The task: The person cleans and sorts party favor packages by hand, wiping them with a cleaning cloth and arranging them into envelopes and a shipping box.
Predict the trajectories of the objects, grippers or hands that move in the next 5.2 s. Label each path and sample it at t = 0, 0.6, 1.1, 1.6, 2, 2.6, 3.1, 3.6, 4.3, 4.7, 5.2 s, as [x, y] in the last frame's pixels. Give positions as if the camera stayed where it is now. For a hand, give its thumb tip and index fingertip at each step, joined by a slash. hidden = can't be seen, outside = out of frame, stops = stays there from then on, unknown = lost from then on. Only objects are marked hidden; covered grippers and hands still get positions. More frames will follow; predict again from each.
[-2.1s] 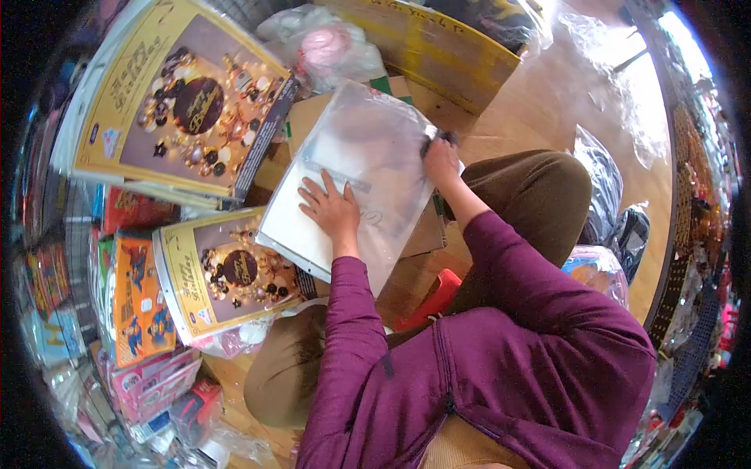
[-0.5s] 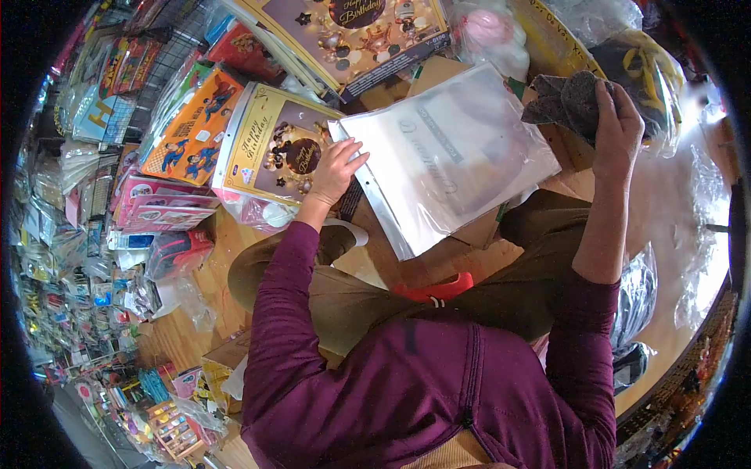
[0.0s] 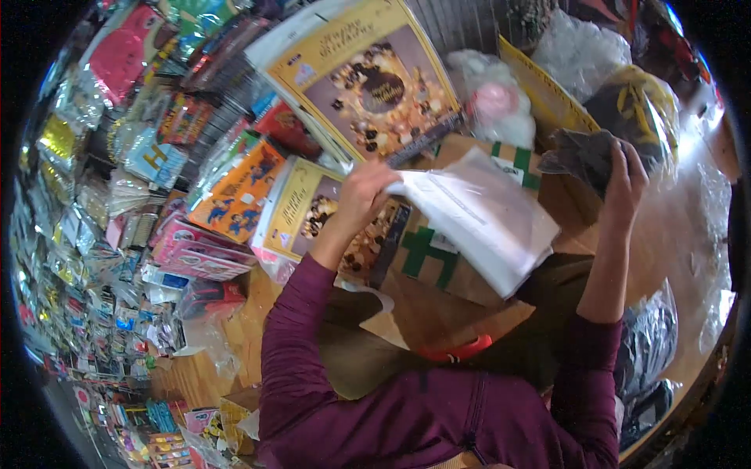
gold Happy Birthday balloon package: [481, 217] [364, 125] [366, 106] [376, 91] [376, 81] [375, 163] stops
gold Happy Birthday balloon package: [317, 220] [317, 220] [317, 220] [317, 220] [317, 220] [331, 222] [330, 222] [310, 218] [373, 206] [473, 221] [474, 222]
dark gray cleaning cloth: [581, 158] [606, 163] [589, 161] [584, 165] [575, 161] [550, 151] [521, 149] [525, 145] [613, 176] [574, 199] [423, 260]
left hand: [389, 185]/[398, 179] [322, 28]/[313, 35] [309, 31]/[302, 38] [309, 25]/[302, 32] [303, 24]/[295, 30] [279, 203]/[267, 202] [278, 211]/[263, 207] [254, 211]/[254, 202] [228, 197]/[228, 189] [406, 256]/[406, 250] [424, 287]/[428, 288]
right hand: [616, 144]/[610, 137] [634, 152]/[626, 148] [619, 148]/[613, 146] [615, 151]/[610, 149] [603, 144]/[598, 143] [578, 132]/[575, 123] [546, 120]/[544, 116] [552, 119]/[548, 111] [650, 168]/[645, 160] [611, 192]/[591, 179] [443, 264]/[438, 241]

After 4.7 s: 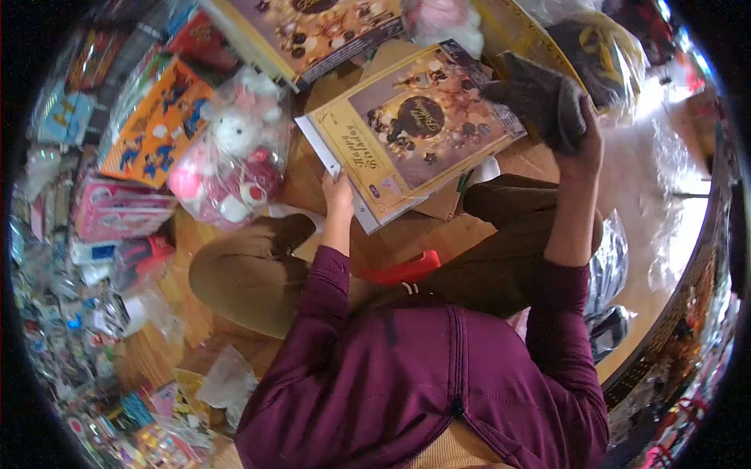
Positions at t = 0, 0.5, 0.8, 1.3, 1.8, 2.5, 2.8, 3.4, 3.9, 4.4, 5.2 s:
gold Happy Birthday balloon package: [413, 127] [413, 129] [414, 129] [428, 124] [429, 120] [442, 131] [460, 147] [445, 146] [417, 144] [409, 145] [408, 145]
dark gray cleaning cloth: [542, 101] [360, 167] [358, 166] [387, 152] [347, 186] [320, 138] [348, 173] [340, 132] [355, 177] [397, 153] [324, 156]
left hand: [339, 166]/[338, 160] [361, 200]/[365, 201] [360, 194]/[365, 196] [389, 212]/[396, 212] [384, 215]/[393, 218] [401, 224]/[408, 232] [408, 216]/[412, 219] [386, 200]/[388, 204] [340, 181]/[348, 183] [330, 184]/[340, 184] [326, 193]/[331, 197]
right hand: [585, 101]/[563, 83] [384, 169]/[376, 143] [381, 183]/[365, 165] [411, 162]/[397, 154] [368, 206]/[346, 191] [332, 145]/[326, 126] [364, 192]/[356, 165] [348, 127]/[351, 120] [366, 191]/[364, 171] [399, 181]/[401, 159] [331, 180]/[328, 155]

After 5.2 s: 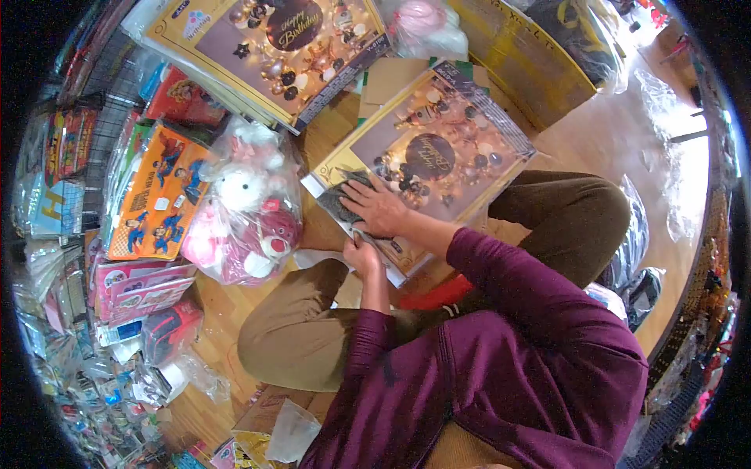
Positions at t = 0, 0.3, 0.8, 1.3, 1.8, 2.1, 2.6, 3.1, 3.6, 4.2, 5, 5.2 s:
gold Happy Birthday balloon package: [422, 164] [416, 166] [437, 155] [429, 161] [430, 168] [434, 171] [461, 173] [468, 40] [425, 149] [408, 160] [414, 156] [417, 156]
dark gray cleaning cloth: [345, 197] [434, 85] [354, 154] [502, 143] [490, 129] [530, 133] [550, 127] [611, 136] [498, 125] [478, 114] [408, 191] [406, 175]
left hand: [354, 233]/[359, 235] [350, 233]/[360, 237] [391, 204]/[361, 190] [412, 205]/[397, 180] [412, 204]/[396, 181] [376, 218]/[370, 192] [357, 240]/[377, 221] outside/[309, 9] [346, 196]/[350, 200] [366, 211]/[367, 211] stops
right hand: [359, 220]/[348, 195] [418, 110]/[423, 85] [360, 180]/[353, 152] [475, 159]/[499, 142] [475, 150]/[492, 129] [533, 132]/[533, 131] [562, 125]/[561, 120] [622, 145]/[623, 136] [500, 126]/[497, 114] [467, 135]/[473, 111] [420, 214]/[415, 186] [423, 195]/[414, 172]

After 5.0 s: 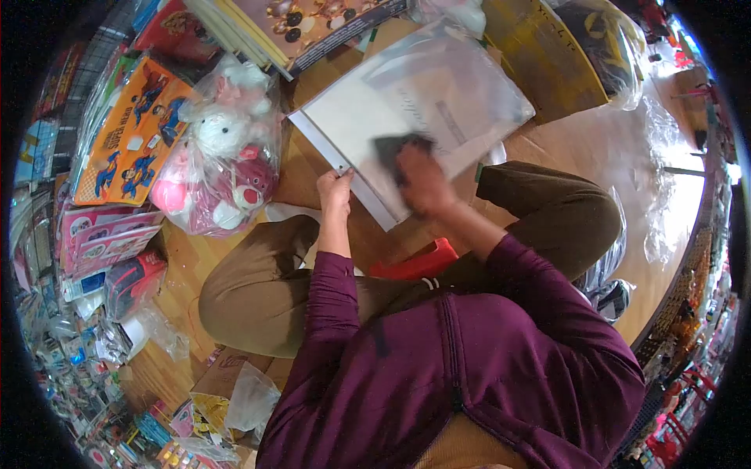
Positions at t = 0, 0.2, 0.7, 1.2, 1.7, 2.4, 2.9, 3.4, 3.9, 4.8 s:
gold Happy Birthday balloon package: [413, 120] [416, 120] [412, 121] [409, 123] [406, 122] [413, 121] [433, 121] [426, 125] [436, 126] outside
dark gray cleaning cloth: [399, 155] [398, 138] [345, 152] [430, 66] [405, 56] [450, 48] [361, 120] [422, 126] [439, 126] [589, 102]
left hand: [351, 169]/[353, 169] [350, 169]/[351, 171] [364, 189]/[368, 198] [372, 195]/[373, 203] [371, 197]/[371, 203] [369, 198]/[371, 206] [362, 200]/[367, 206] [358, 198]/[361, 198] [323, 196]/[320, 172] unknown
right hand: [408, 181]/[407, 151] [413, 162]/[408, 137] [371, 163]/[359, 140] [411, 92]/[415, 68] [386, 75]/[391, 52] [435, 68]/[445, 45] [383, 145]/[383, 117] [428, 156]/[441, 131] [475, 130]/[473, 114] [639, 129]/[639, 116]

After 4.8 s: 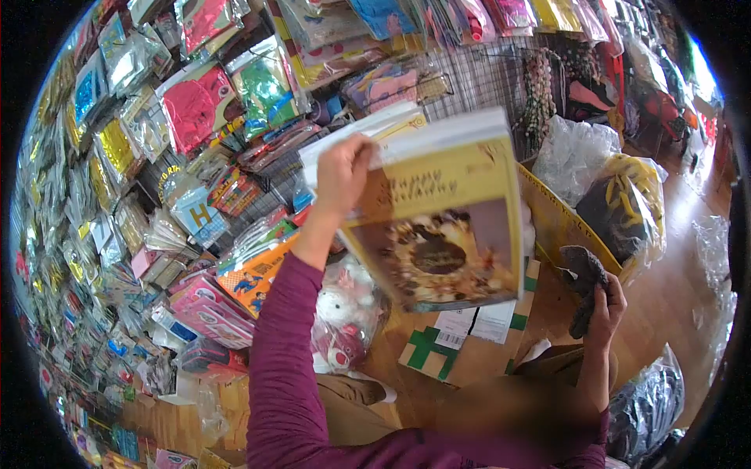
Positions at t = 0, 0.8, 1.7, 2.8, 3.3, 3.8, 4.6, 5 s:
gold Happy Birthday balloon package: [437, 217] [391, 208] [390, 211] [398, 202] stops
dark gray cleaning cloth: [583, 281] [567, 292] [565, 294] [568, 282] [493, 324] stops
bunch of birthday packages on a metal hook: [358, 135] [358, 135] [358, 135] [358, 135] [358, 135] [358, 135] [326, 221] [345, 214]
left hand: [371, 152]/[372, 151] [363, 140]/[359, 141] [359, 141]/[357, 142] [362, 284]/[367, 267] [401, 329]/[405, 308] [403, 317]/[403, 301] [387, 315]/[384, 297] [381, 310]/[378, 294]
right hand: [598, 285]/[597, 274] [580, 283]/[577, 273] [577, 287]/[575, 275] [571, 270]/[566, 263] [488, 296]/[495, 287] [450, 247]/[451, 254] [361, 138]/[370, 139] [375, 129]/[380, 126]

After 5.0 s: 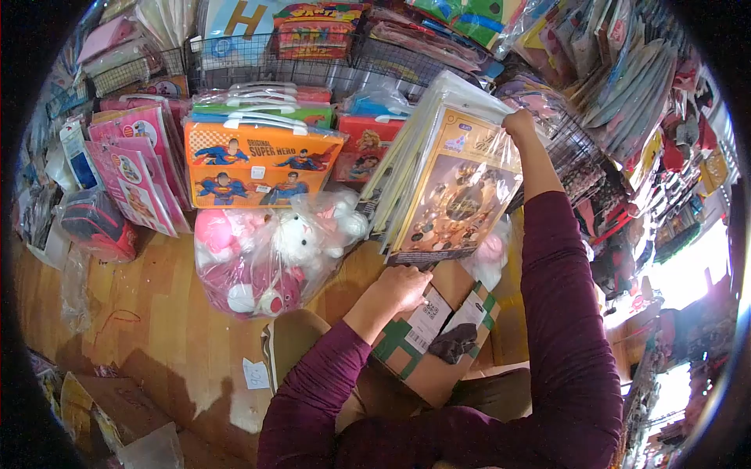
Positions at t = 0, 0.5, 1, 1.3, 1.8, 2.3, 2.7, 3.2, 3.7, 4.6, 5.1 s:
gold Happy Birthday balloon package: [458, 190] [462, 190] [463, 181] [458, 182] [459, 179] hidden hidden hidden [722, 156] hidden [727, 206]
bunch of birthday packages on a metal hook: [440, 174] [442, 173] [452, 161] [460, 162] [466, 163] [497, 192] [601, 218] [649, 194] [697, 114] [719, 153] [715, 178]
left hand: [424, 301]/[421, 280] [415, 299]/[413, 276] [414, 285]/[410, 270] [412, 288]/[405, 280] [411, 377]/[399, 382] [366, 309]/[366, 327] [655, 83]/[641, 68] [707, 108]/[707, 119] unknown
right hand: [504, 124]/[506, 124] [505, 119]/[505, 124] [512, 121]/[505, 126] [510, 118]/[504, 121] [511, 111]/[510, 113] [559, 147]/[561, 155] [684, 169]/[689, 183] unknown

